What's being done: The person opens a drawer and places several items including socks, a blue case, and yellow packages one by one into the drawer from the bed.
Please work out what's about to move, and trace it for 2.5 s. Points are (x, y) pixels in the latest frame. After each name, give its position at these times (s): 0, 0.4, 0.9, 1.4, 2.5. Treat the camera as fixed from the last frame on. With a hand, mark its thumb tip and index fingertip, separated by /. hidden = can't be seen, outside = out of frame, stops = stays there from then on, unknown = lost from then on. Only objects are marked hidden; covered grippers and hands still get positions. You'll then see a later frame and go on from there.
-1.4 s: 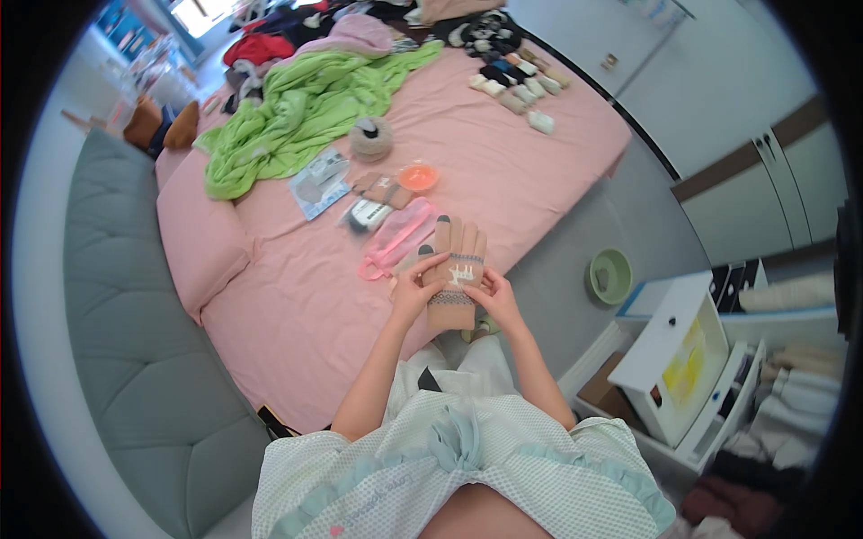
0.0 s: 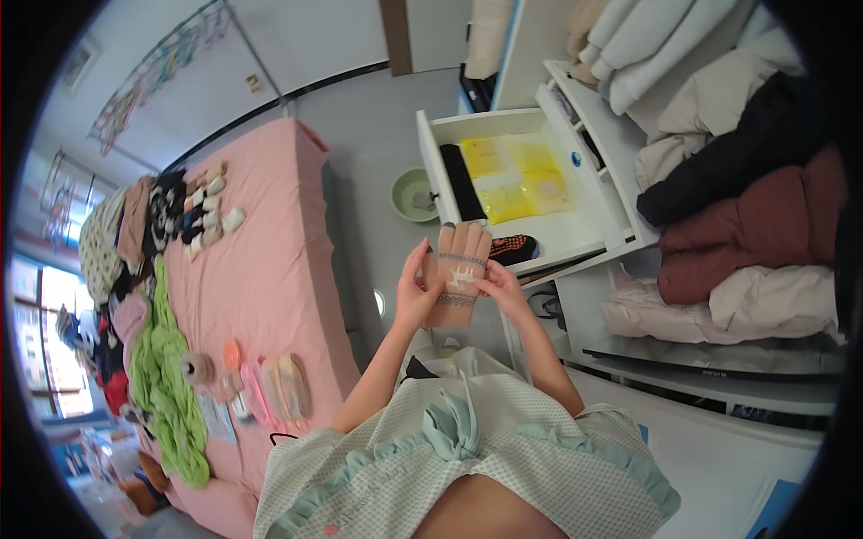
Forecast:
beige patterned knit gloves: (457, 275) (498, 228) (528, 234) (566, 240) (563, 249)
left hand: (440, 281)/(430, 240) (476, 241)/(478, 200) (506, 230)/(530, 221) (542, 234)/(555, 221) (534, 248)/(540, 246)
right hand: (477, 279)/(474, 263) (510, 242)/(514, 232) (527, 250)/(538, 240) (555, 239)/(569, 241) (515, 251)/(551, 238)

